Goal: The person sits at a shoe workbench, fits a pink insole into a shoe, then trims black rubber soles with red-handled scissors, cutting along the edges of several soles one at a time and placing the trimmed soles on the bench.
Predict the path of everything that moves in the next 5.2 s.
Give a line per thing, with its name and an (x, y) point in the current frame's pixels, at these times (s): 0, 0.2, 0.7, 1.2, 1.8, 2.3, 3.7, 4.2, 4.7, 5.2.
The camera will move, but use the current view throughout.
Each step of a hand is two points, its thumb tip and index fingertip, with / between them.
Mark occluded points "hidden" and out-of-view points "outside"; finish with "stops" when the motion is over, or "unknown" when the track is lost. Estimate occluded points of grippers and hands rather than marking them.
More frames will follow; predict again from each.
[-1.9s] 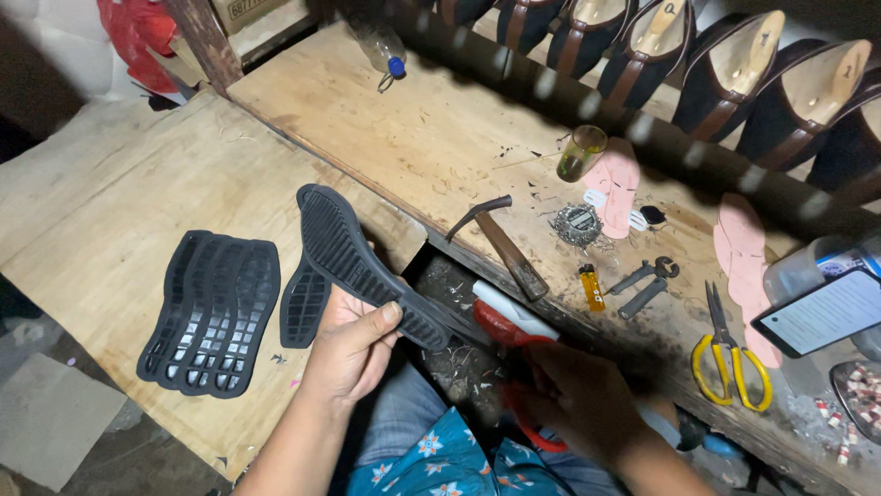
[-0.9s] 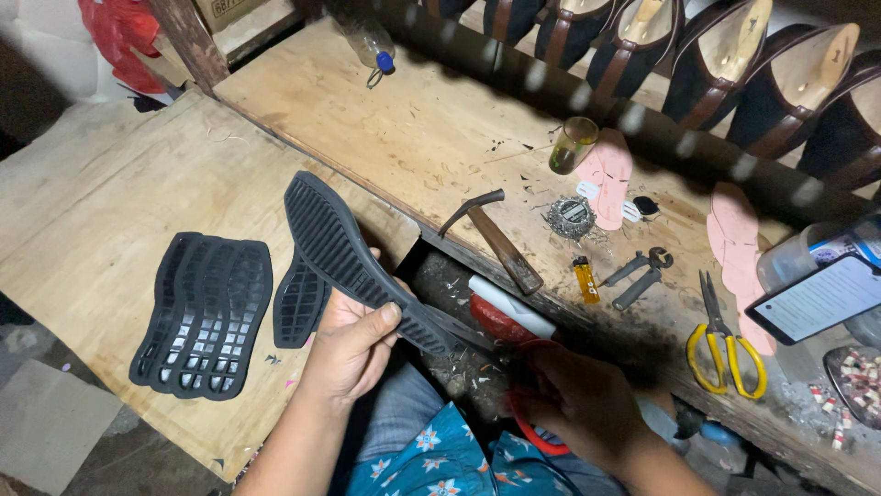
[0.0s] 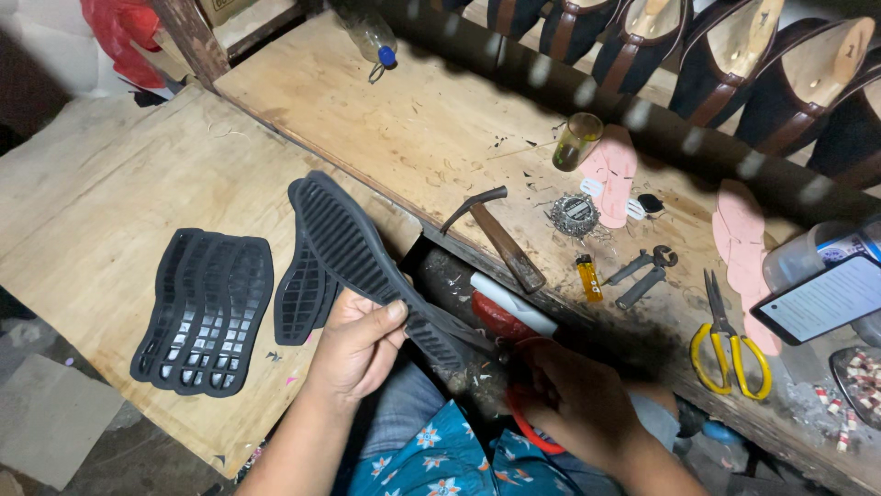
black rubber sole: (374, 276) (368, 276) (388, 285) (372, 295) (380, 298) (384, 297) (349, 283) (282, 296) (321, 279) (360, 308)
red-handled scissors: (507, 361) (505, 358) (504, 359) (498, 360) (494, 361) (490, 364) (505, 357) (490, 372) (495, 363) (490, 364)
left hand: (402, 307)/(401, 277) (404, 312)/(406, 291) (395, 311)/(396, 285) (402, 314)/(394, 299) (412, 323)/(406, 303) (399, 318)/(405, 297) (346, 296)/(369, 260) (231, 261)/(329, 229) (319, 282)/(322, 250) (363, 309)/(363, 279)
right hand: (517, 400)/(524, 367) (514, 398)/(527, 368) (512, 400)/(530, 378) (505, 394)/(515, 357) (500, 394)/(510, 349) (492, 394)/(501, 349) (500, 372)/(510, 342) (482, 389)/(491, 348) (491, 375)/(494, 346) (490, 388)/(489, 343)

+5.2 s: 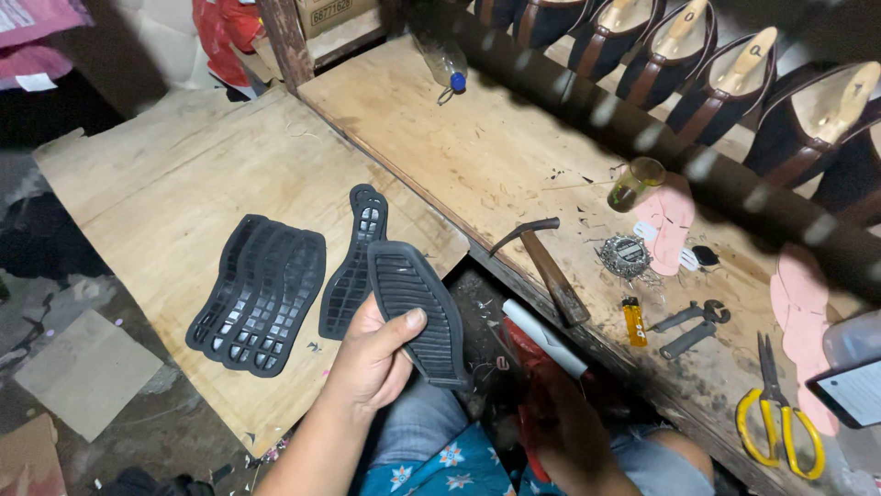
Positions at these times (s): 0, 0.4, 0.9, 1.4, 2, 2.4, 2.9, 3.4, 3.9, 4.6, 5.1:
black rubber sole: (417, 314) (446, 340) (434, 340) (430, 342) (439, 346) (445, 349) (446, 356) (447, 363) (451, 362) (436, 353) (430, 353)
red-handled scissors: (526, 393) (515, 383) (508, 389) (504, 391) (503, 386) (507, 389) (507, 395) (505, 389) (509, 390) (531, 393) (535, 398)
left hand: (420, 315)/(423, 288) (443, 337)/(451, 302) (421, 329)/(436, 307) (420, 332)/(434, 302) (431, 336)/(443, 316) (438, 342)/(448, 316) (416, 334)/(432, 307) (421, 332)/(430, 309) (429, 334)/(440, 317) (431, 344)/(441, 324) (429, 356)/(439, 343)
right hand: (522, 416)/(527, 371) (513, 408)/(525, 382) (498, 429)/(531, 411) (508, 424)/(523, 390) (509, 419)/(518, 386) (512, 421)/(524, 394) (508, 429)/(518, 388) (495, 426)/(517, 374) (506, 427)/(520, 383) (534, 428)/(537, 387) (541, 448)/(549, 406)

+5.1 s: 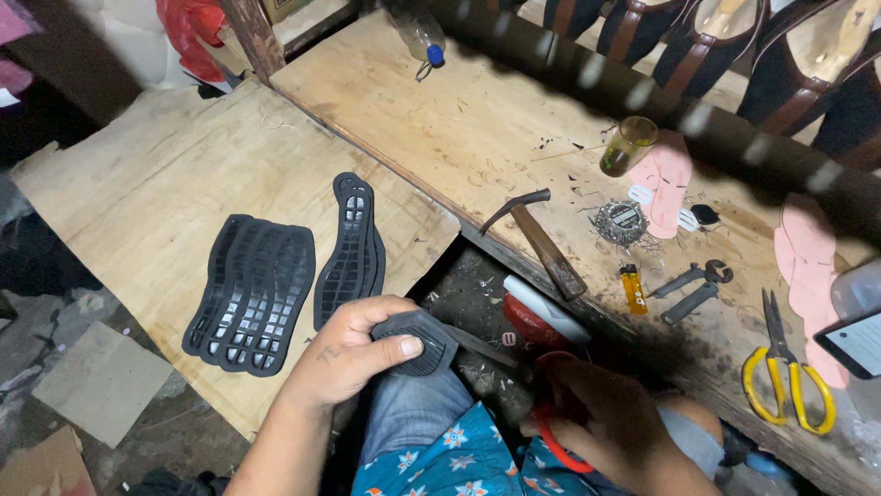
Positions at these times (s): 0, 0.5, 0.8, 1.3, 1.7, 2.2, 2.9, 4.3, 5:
black rubber sole: (417, 343) (422, 348) (431, 356) (429, 334) (334, 226) (375, 290) (379, 292) (384, 297) (377, 293)
left hand: (416, 346)/(427, 332) (422, 349)/(433, 335) (431, 359)/(442, 345) (423, 329)/(426, 311) (399, 307)/(396, 273) (401, 323)/(415, 299) (402, 317)/(409, 298) (419, 328)/(431, 308) (408, 331)/(423, 308)
right hand: (539, 427)/(545, 384) (537, 428)/(540, 374) (539, 427)/(538, 378) (542, 414)/(542, 363) (531, 414)/(540, 361) (504, 429)/(515, 380) (506, 424)/(517, 370) (514, 428)/(523, 378) (530, 437)/(559, 414)

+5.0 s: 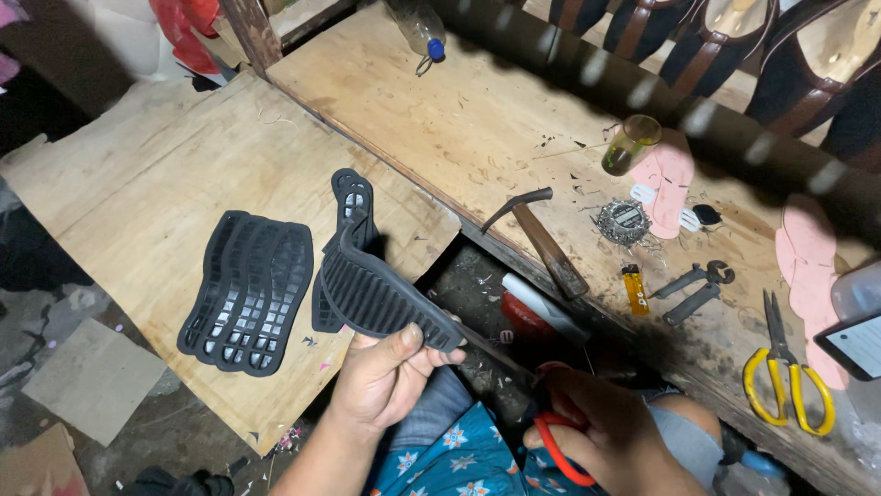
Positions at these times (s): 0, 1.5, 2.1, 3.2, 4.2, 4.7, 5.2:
black rubber sole: (379, 292) (394, 296) (438, 316) (337, 302) (341, 303) (351, 310) (355, 310)
red-handled scissors: (537, 389) (537, 391) (546, 358) (503, 389) (509, 383) (504, 390) (503, 388)
left hand: (410, 331)/(425, 307) (431, 350)/(436, 313) (466, 370)/(470, 315) (333, 297)/(314, 260) (337, 305)/(322, 274) (346, 310)/(330, 283) (356, 317)/(346, 292)
right hand: (532, 439)/(562, 416) (532, 436)/(534, 391) (522, 409)/(532, 374) (512, 419)/(508, 391) (514, 420)/(509, 369) (515, 421)/(511, 387) (510, 430)/(513, 392)

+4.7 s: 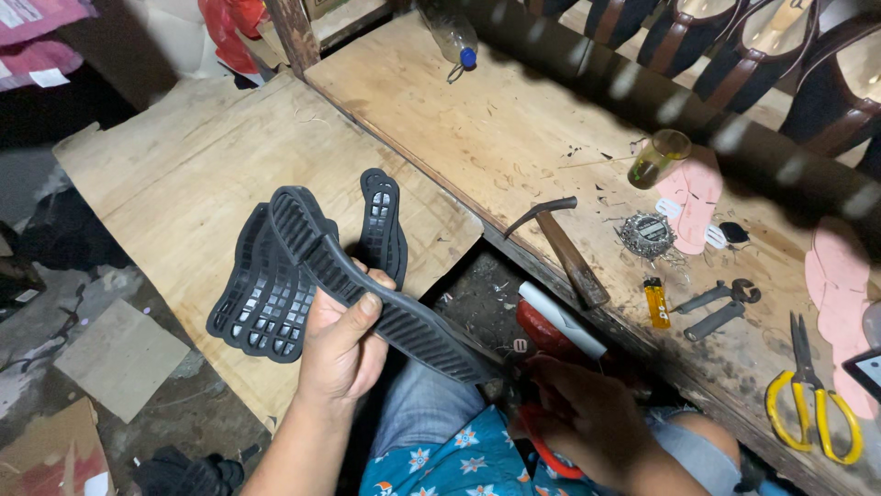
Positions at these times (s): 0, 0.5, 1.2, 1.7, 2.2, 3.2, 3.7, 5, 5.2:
black rubber sole: (379, 299) (382, 299) (382, 304) (393, 300) (403, 306) (385, 337) (406, 361) (410, 379) (405, 384)
red-handled scissors: (520, 391) (519, 389) (522, 387) (524, 385) (526, 388) (549, 362) (564, 341) (572, 328) (585, 326)
left hand: (374, 299)/(360, 272) (383, 306)/(375, 282) (397, 315)/(387, 299) (405, 315)/(404, 299) (415, 327)/(414, 307) (365, 288)/(444, 273) (394, 315)/(488, 333) (397, 336)/(475, 379) (396, 337)/(472, 394)
right hand: (530, 422)/(527, 389) (524, 430)/(529, 393) (530, 429)/(527, 392) (530, 426)/(533, 393) (524, 432)/(532, 395) (555, 387)/(544, 371) (557, 376)/(582, 346) (574, 363)/(590, 327) (581, 360)/(594, 330)

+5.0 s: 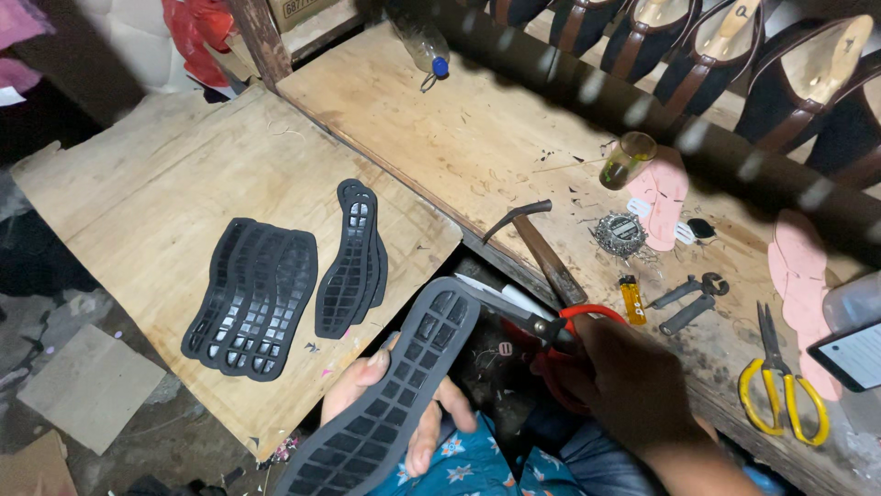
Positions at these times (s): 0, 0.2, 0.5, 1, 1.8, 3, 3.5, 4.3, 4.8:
black rubber sole: (392, 393) (387, 397) (415, 416) (370, 341) (343, 349) (344, 339) (357, 328) (376, 310) (361, 312)
red-handled scissors: (551, 331) (563, 328) (570, 298) (520, 320) (531, 343) (528, 347) (526, 351) (516, 365) (502, 367)
left hand: (377, 349)/(457, 388) (376, 350)/(455, 403) (431, 354)/(484, 404) (419, 357)/(382, 283) (401, 360)/(363, 292) (390, 369)/(368, 281) (385, 366)/(378, 272) (399, 334)/(390, 267) (389, 336)/(378, 270)
right hand: (554, 365)/(568, 329) (561, 362)/(572, 331) (539, 345)/(534, 324) (505, 355)/(506, 334) (533, 383)/(553, 352) (542, 388)/(558, 355) (546, 394)/(555, 353) (510, 396)/(517, 354) (512, 405)/(524, 368)

